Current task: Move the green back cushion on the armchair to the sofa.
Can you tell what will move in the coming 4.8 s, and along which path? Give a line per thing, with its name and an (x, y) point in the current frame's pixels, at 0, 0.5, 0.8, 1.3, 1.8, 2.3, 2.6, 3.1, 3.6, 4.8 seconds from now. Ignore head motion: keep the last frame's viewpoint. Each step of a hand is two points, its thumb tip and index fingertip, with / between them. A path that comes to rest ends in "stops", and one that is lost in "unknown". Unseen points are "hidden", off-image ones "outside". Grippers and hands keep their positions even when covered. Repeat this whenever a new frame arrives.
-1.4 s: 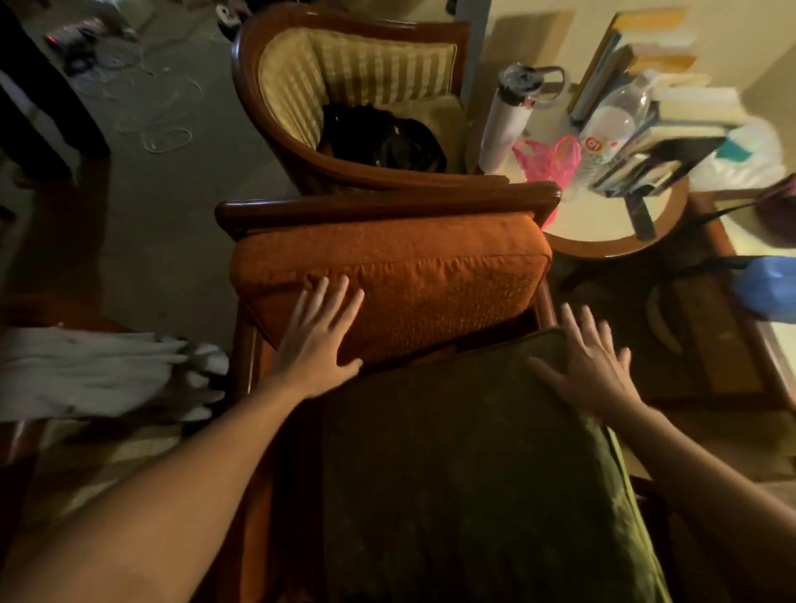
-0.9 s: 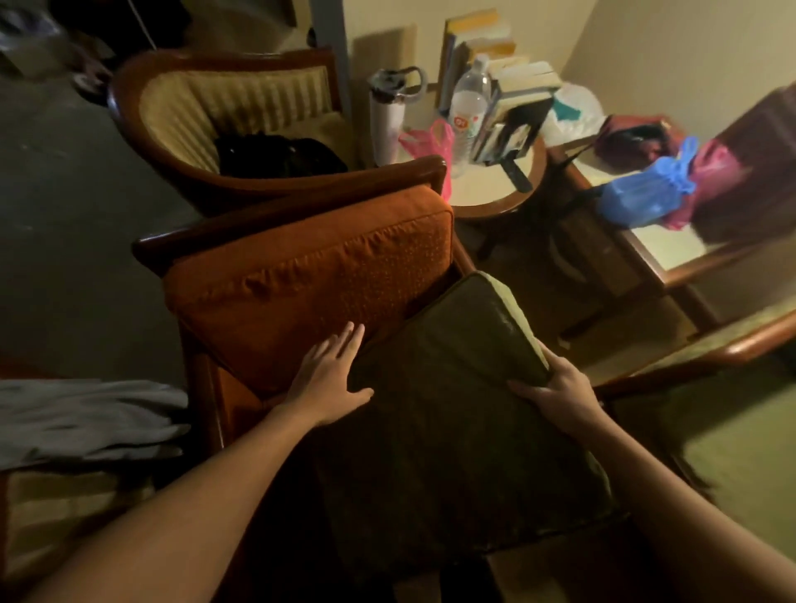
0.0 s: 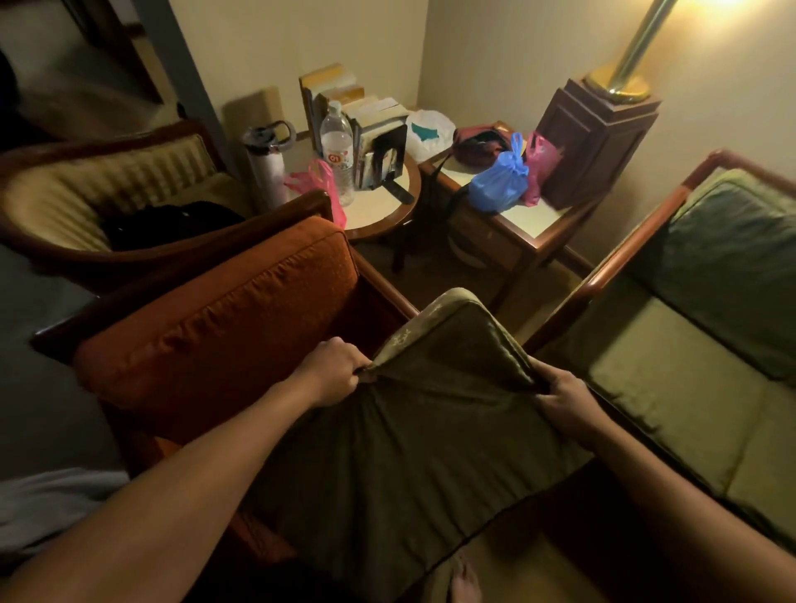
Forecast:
green back cushion: (417, 441) (345, 403) (370, 406) (363, 411) (537, 515) outside outside outside outside outside
left hand: (358, 371)/(374, 366) (348, 382)/(371, 369) (372, 425)/(389, 356) (292, 407)/(307, 342) (455, 453)/(486, 401) outside outside outside outside outside
right hand: (516, 394)/(516, 352) (411, 405)/(418, 312) (419, 436)/(428, 353) (434, 434)/(433, 372) (645, 559)/(632, 490) outside outside outside outside outside

